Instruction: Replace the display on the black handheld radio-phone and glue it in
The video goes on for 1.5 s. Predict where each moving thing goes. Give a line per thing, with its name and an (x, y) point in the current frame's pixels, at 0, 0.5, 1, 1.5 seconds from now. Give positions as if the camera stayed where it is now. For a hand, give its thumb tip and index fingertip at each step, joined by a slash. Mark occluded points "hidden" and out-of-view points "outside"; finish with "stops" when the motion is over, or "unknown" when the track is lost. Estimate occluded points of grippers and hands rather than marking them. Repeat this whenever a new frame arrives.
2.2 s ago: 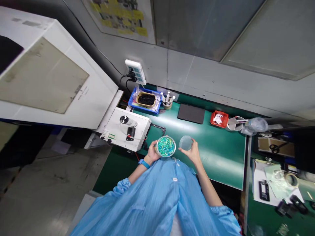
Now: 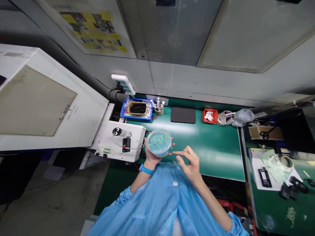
round plastic tub of green dispensing tips: (159, 144) (164, 151) (169, 149) (174, 148)
clear round plastic lid: (159, 142) (164, 150) (170, 146) (176, 146)
left hand: (146, 135)/(163, 133) (154, 135)/(165, 136) (163, 138)/(170, 139) (167, 136)/(171, 137)
right hand: (175, 154)/(171, 147) (170, 158)/(174, 140) (170, 156)/(176, 140) (172, 160)/(179, 136)

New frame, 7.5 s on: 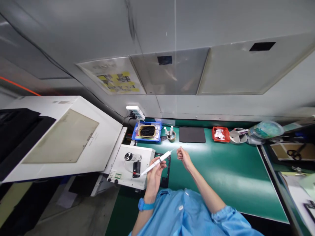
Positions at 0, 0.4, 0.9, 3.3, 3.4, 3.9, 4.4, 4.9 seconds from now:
white glue syringe: (157, 163) (164, 165) (172, 173) (186, 181) (187, 183) (184, 187) stops
small green dispensing tip: (176, 149) (182, 165) (188, 171) (190, 172) (194, 168) (206, 185) (201, 193) (201, 190)
left hand: (157, 160)/(159, 158) (166, 162)/(167, 160) (182, 175)/(179, 170) (185, 187)/(188, 180) (185, 189)/(189, 181) (185, 195)/(190, 180) (187, 196)/(192, 182) (189, 194)/(190, 183)
right hand: (173, 148)/(172, 150) (179, 162)/(181, 167) (185, 169)/(189, 176) (192, 165)/(190, 166) (193, 164)/(191, 165) (211, 189)/(206, 189) (210, 196)/(201, 194) (206, 191)/(204, 193)

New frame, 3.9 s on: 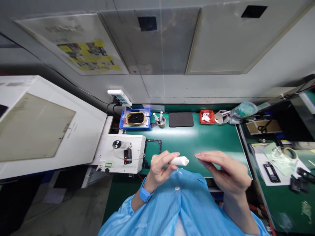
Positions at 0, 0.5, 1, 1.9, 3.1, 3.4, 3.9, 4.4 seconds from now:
white glue syringe: (175, 161) (177, 163) (176, 162) (197, 189) hidden hidden hidden hidden
small green dispensing tip: (195, 156) (191, 163) (191, 162) (200, 165) hidden hidden hidden hidden
left hand: (177, 168)/(181, 155) (179, 168)/(183, 156) (180, 166)/(181, 158) (204, 183)/(201, 183) unknown
right hand: (200, 159)/(196, 159) (199, 164)/(191, 163) (195, 162)/(193, 164) (196, 199)/(188, 189) unknown

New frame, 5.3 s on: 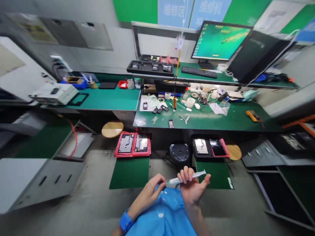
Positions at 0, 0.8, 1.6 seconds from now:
white glue syringe: (187, 177) (193, 142) (210, 96)
small green dispensing tip: (168, 182) (176, 144) (199, 100)
left hand: (165, 182)/(165, 187) (172, 153)/(170, 158) unknown
right hand: (210, 173)/(191, 182) (204, 140)/(189, 148) (218, 88)/(212, 100)

